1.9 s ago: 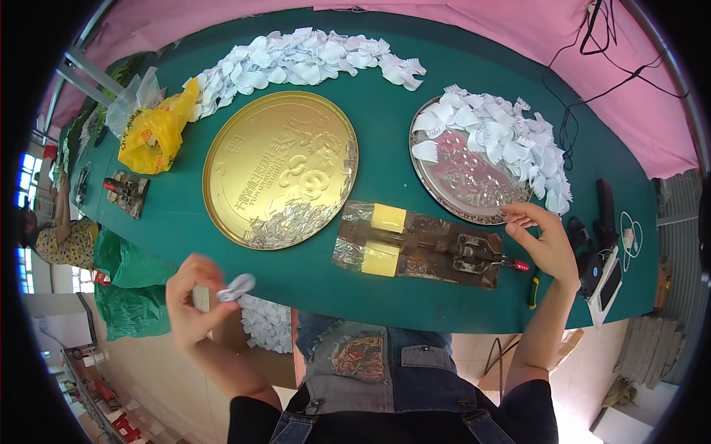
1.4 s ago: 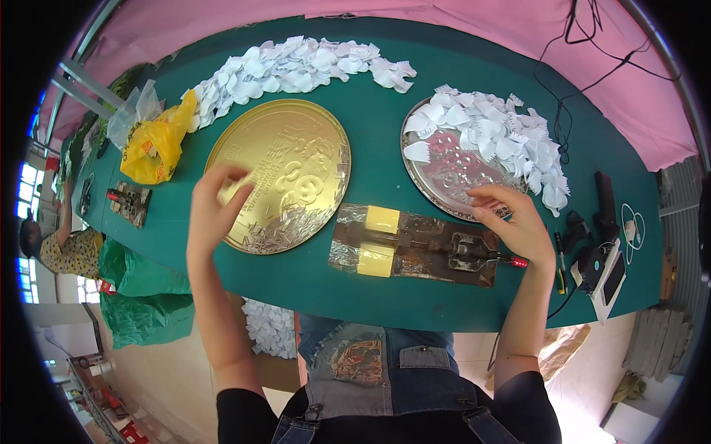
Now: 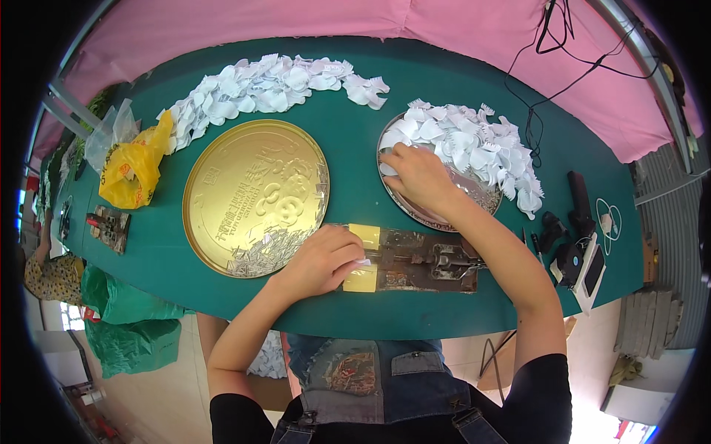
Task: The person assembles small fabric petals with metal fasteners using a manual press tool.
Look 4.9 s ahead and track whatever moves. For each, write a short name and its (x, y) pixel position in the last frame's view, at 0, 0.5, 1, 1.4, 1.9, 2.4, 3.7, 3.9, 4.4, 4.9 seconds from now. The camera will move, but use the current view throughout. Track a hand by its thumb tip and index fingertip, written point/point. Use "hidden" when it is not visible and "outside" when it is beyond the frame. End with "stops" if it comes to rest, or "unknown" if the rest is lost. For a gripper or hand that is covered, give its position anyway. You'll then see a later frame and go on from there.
white fringed fabric petal: (388, 168) (369, 213) (366, 249) (369, 248) (371, 248) (369, 248) (366, 251) stops
left hand: (357, 265)/(357, 257) (358, 259)/(355, 223) (360, 264)/(360, 246) (364, 262)/(363, 246) (364, 262)/(364, 246) (361, 264)/(365, 248) stops
right hand: (389, 180)/(386, 162) (382, 210)/(380, 206) (382, 246)/(378, 244) (334, 165)/(334, 160) (329, 164)/(333, 155) (387, 245)/(382, 240) (403, 237)/(407, 227) (446, 198)/(450, 189) (435, 188)/(436, 183) (447, 215)/(452, 208)

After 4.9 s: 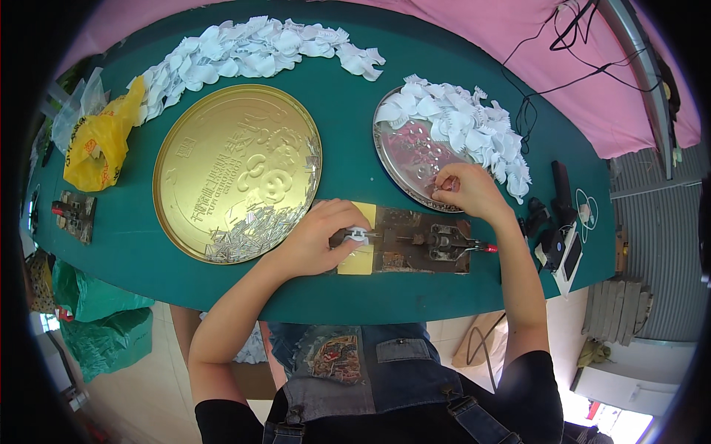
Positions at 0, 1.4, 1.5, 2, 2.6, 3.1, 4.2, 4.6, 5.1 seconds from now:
right hand: (439, 194)/(443, 187) (420, 188)/(420, 183) (400, 203)/(396, 193) (394, 204)/(389, 201) (367, 235)/(367, 227) (368, 235)/(365, 228) (370, 260)/(362, 250) (366, 259)/(370, 256) (372, 243)/(368, 235)

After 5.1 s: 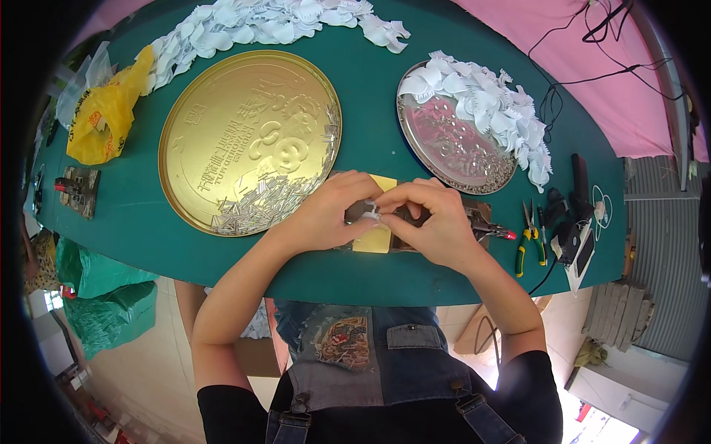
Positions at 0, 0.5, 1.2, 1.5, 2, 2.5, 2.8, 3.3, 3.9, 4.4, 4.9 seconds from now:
white fabric petal: (370, 218) (392, 216) (400, 210) (370, 218) (373, 218) (372, 218) stops
white fringed fabric petal: (372, 208) (390, 204) (400, 197) (372, 206) stops
left hand: (369, 225)/(377, 203) (387, 224)/(390, 205) (396, 225)/(398, 198) (374, 226)/(370, 208) (374, 227)/(373, 205) (373, 226)/(374, 205) (370, 224)/(373, 206) (372, 223)/(373, 209) (370, 227)/(376, 209) (366, 224)/(372, 207) (367, 222)/(373, 206)
right hand: (387, 220)/(384, 212) (402, 212)/(401, 203) (411, 203)/(407, 192) (387, 212)/(384, 202) (386, 215)/(381, 206) (382, 216)/(379, 207) (382, 221)/(377, 211) (382, 223)/(377, 214) (381, 224)/(376, 215) (387, 221)/(379, 209) (458, 141)/(460, 129)

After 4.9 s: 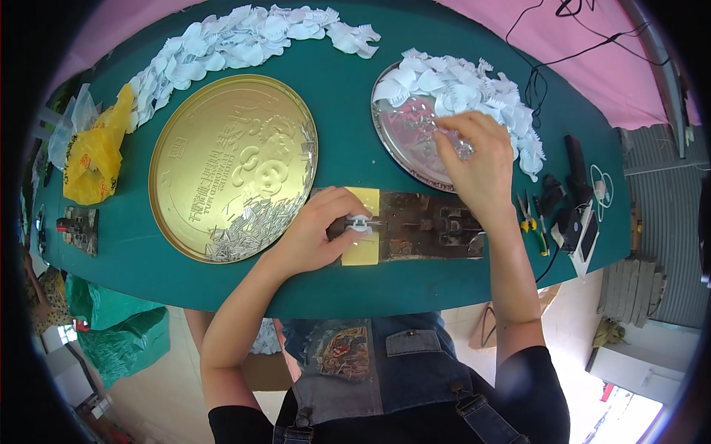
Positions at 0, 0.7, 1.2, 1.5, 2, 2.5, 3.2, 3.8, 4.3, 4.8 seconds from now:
right hand: (442, 143)/(444, 131) outside outside (551, 251)/(565, 221) (469, 158)/(470, 153) (415, 193)/(413, 188) (373, 221)/(373, 214) (376, 233)/(372, 221) (375, 235)/(374, 226) (374, 237)/(375, 229)

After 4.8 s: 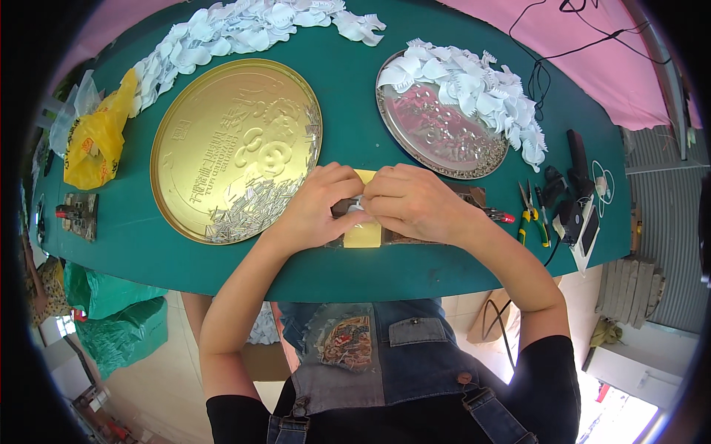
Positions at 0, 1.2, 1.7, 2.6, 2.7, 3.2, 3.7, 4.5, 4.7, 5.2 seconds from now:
red-handled press lever: (508, 219) (508, 219) (508, 219) (508, 219) (508, 219) (508, 219) (508, 219) (546, 215) (524, 206) (514, 213)
right hand: (375, 219)/(376, 211) (375, 204)/(378, 195) (376, 194)/(382, 192) (380, 216)/(373, 201) (380, 218)/(373, 203) (376, 215)/(381, 210) (389, 208)/(385, 199) (555, 210)/(525, 170) (480, 206)/(483, 181) (507, 211)/(505, 204)

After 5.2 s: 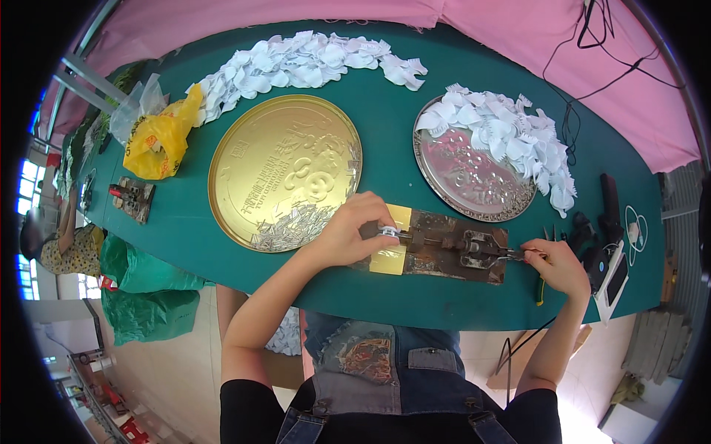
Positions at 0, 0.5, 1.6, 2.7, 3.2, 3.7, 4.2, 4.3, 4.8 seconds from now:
white fabric petal: (389, 234) (235, 309) hidden hidden hidden hidden hidden hidden hidden
white fringed fabric petal: (390, 229) (235, 304) hidden hidden hidden hidden hidden hidden hidden
white fabric petal: hidden hidden (410, 81) (390, 249) (389, 239) (392, 239) (395, 236) stops
white fringed fabric petal: hidden hidden hidden (515, 155) (409, 215) (386, 227) (397, 227) stops
left hand: (393, 243)/(388, 230) (246, 319)/(231, 299) (402, 87)/(396, 79) (389, 255)/(394, 247) (387, 240)/(390, 198) (388, 245)/(393, 198) (393, 241)/(394, 226) stops
right hand: (528, 254)/(528, 247) (524, 229)/(525, 205) (511, 183)/(511, 179) (510, 157)/(515, 150) (410, 204)/(416, 203) (391, 231)/(396, 229) (357, 167)/(360, 162) (354, 166)/(353, 163) (361, 161)/(364, 157)

